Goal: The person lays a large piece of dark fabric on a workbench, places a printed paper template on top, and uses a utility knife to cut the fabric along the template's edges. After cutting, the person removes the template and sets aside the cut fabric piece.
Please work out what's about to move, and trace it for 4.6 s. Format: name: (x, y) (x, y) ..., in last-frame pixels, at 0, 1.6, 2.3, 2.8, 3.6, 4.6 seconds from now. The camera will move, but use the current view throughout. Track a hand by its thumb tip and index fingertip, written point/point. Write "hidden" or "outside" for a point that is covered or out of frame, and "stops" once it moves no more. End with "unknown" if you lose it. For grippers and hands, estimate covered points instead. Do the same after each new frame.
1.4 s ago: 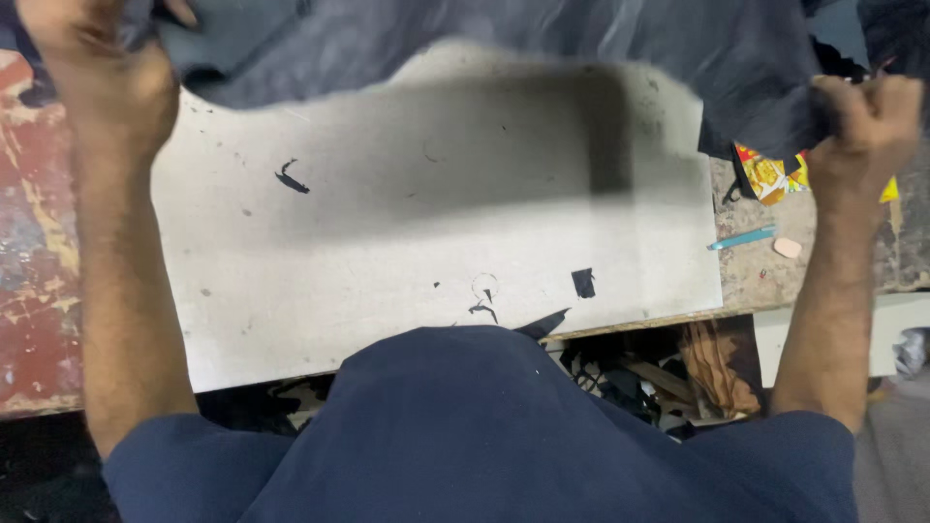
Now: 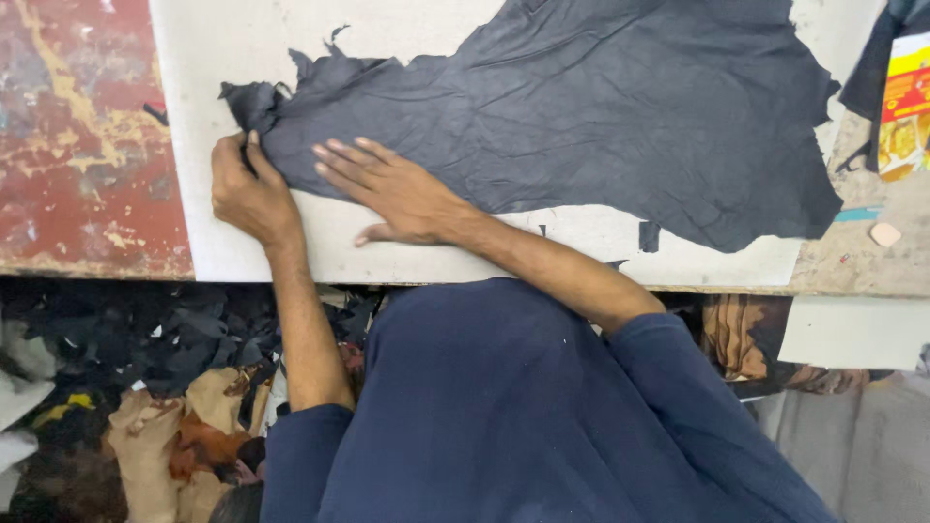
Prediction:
large dark leather-like fabric: (596, 123) (585, 96) (654, 126) (654, 126) (571, 94) (582, 71)
yellow and red printed cardboard template: hidden outside outside outside (778, 41) (635, 157)
left hand: (249, 136)/(244, 142) (294, 176)/(194, 232) (714, 266)/(711, 243) (706, 248)/(698, 244) (518, 193)/(490, 123) outside
right hand: (359, 245)/(333, 154) outside outside outside (729, 69)/(740, 43) (588, 221)/(602, 208)

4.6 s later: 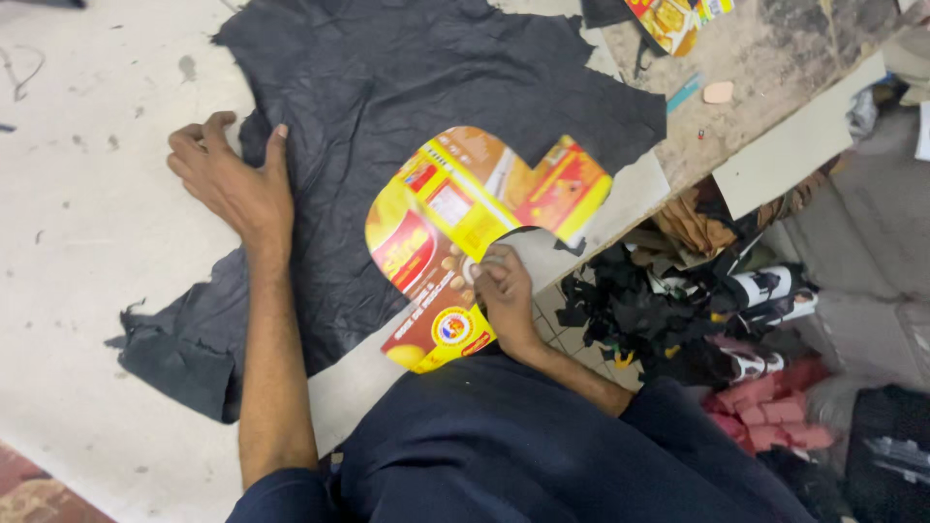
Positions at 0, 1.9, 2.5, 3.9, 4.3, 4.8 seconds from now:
large dark leather-like fabric: (392, 145) (329, 250) (326, 256) (316, 252) stops
yellow and red printed cardboard template: (462, 211) outside outside (625, 4) outside outside
left hand: (286, 135)/(231, 121) (128, 442)/(89, 460) (155, 376)/(74, 376) (685, 269)/(690, 247) (666, 278)/(670, 257) (529, 327)/(516, 284)
right hand: (476, 262)/(482, 241) (275, 204)/(267, 117) (546, 186)/(569, 144) (642, 48)/outside (641, 84)/outside (726, 5)/outside

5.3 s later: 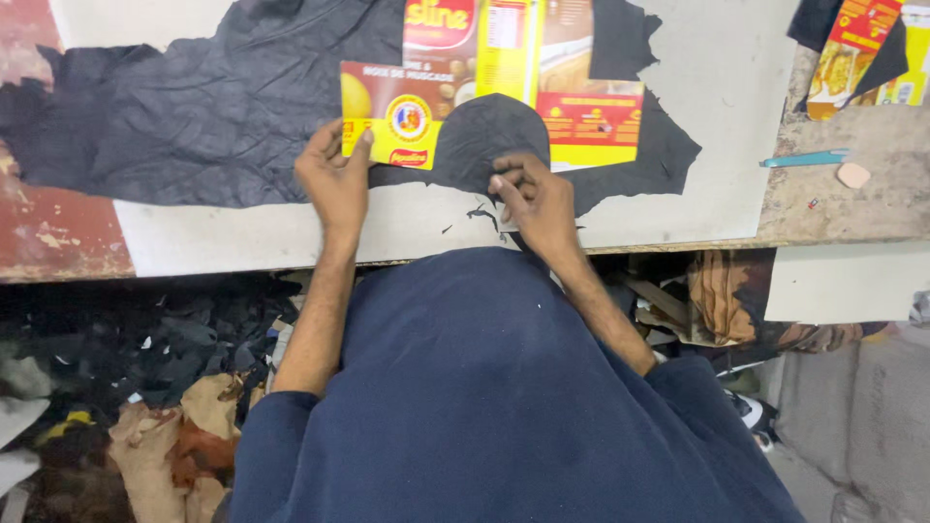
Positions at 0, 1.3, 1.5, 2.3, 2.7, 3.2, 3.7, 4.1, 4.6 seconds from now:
large dark leather-like fabric: (320, 102) (320, 102) (332, 111) (333, 129) (340, 115) (351, 84) (341, 87) (330, 90) (330, 90)
yellow and red printed cardboard template: (501, 65) (445, 82) (458, 79) (442, 73) (443, 72) (454, 73) (487, 78) (515, 77) (524, 81)
left hand: (369, 135)/(359, 119) (317, 144)/(295, 125) (342, 138)/(308, 102) (609, 177)/(589, 91) (603, 172)/(585, 93) (567, 183)/(571, 94) (612, 175)/(615, 82) (512, 149)/(531, 103) (405, 172)/(352, 128)
right hand: (502, 180)/(505, 162) (610, 181)/(624, 146) (637, 130)/(674, 116) (643, 97)/(657, 110) (640, 97)/(657, 122) (631, 111)/(643, 111) unknown

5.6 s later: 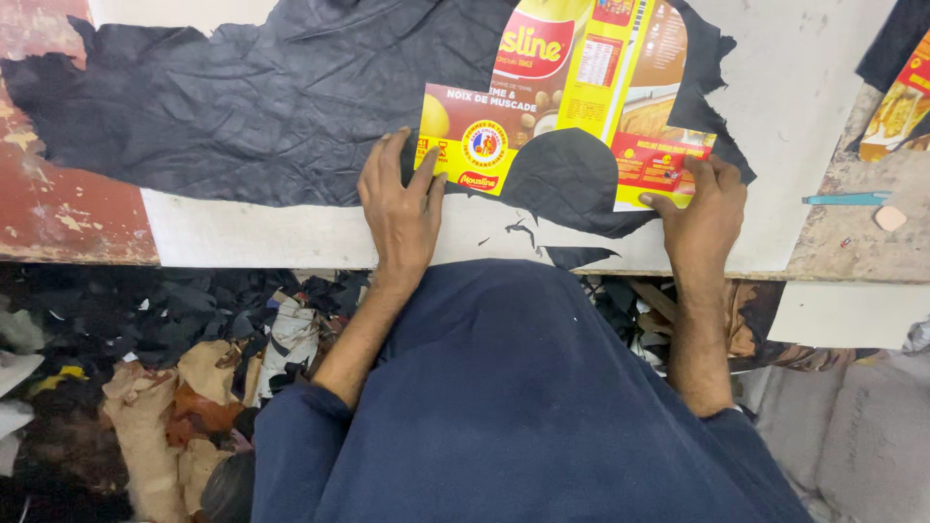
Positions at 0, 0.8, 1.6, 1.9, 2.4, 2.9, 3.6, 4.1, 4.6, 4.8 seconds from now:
teal utility knife: (846, 199) (846, 199) (872, 216) (875, 217) (849, 177) (748, 188) (711, 248) (782, 285) (687, 242) (682, 235)
left hand: (445, 181)/(437, 148) (460, 195)/(474, 140) (635, 199)/(674, 167) (636, 212)/(676, 168) (655, 212)/(691, 170) (659, 195)/(700, 152) (650, 194)/(699, 132) (635, 184)/(672, 157) (627, 184)/(662, 166) (641, 182)/(656, 174)
right hand: (647, 202)/(687, 163) (655, 216)/(685, 190) (824, 214)/(822, 193) (828, 207)/(827, 195) (826, 178)/(832, 165) (718, 178)/(739, 154) (684, 234)/(699, 208) (761, 277)/(751, 263) (642, 229)/(626, 219) (640, 229)/(619, 215)

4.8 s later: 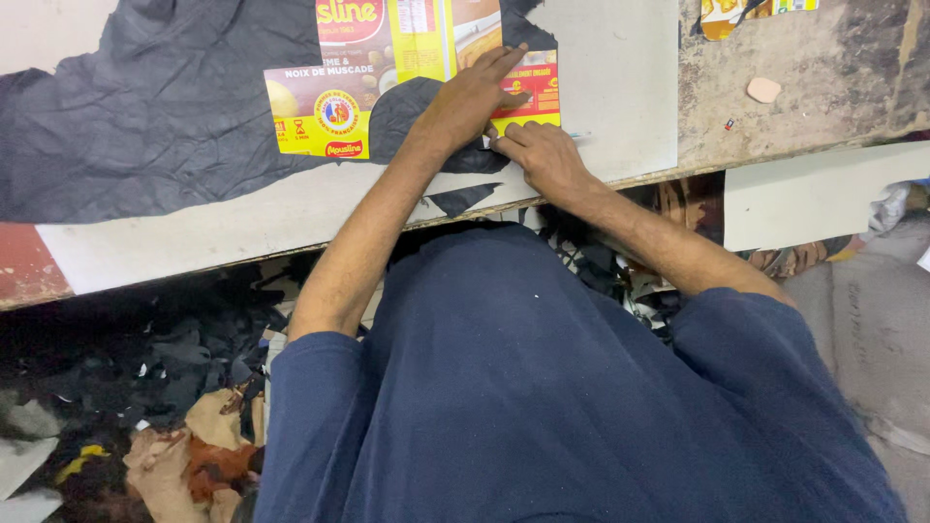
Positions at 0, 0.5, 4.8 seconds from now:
teal utility knife: (538, 139) (680, 108) (499, 163)
right hand: (518, 151)/(493, 143) (660, 114)/(641, 106) (501, 173)/(502, 153)

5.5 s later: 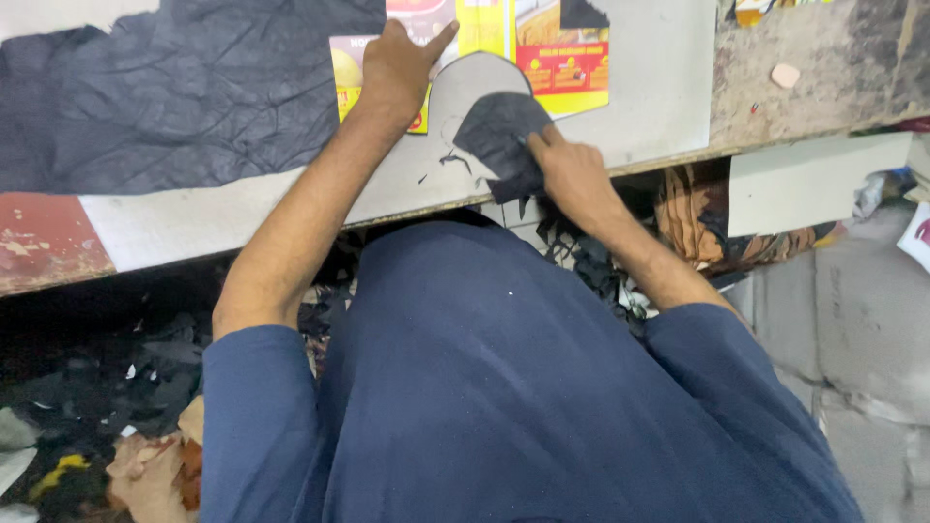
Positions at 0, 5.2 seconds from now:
teal utility knife: (541, 148) (694, 9)
right hand: (552, 161)/(538, 144) (719, 10)/outside

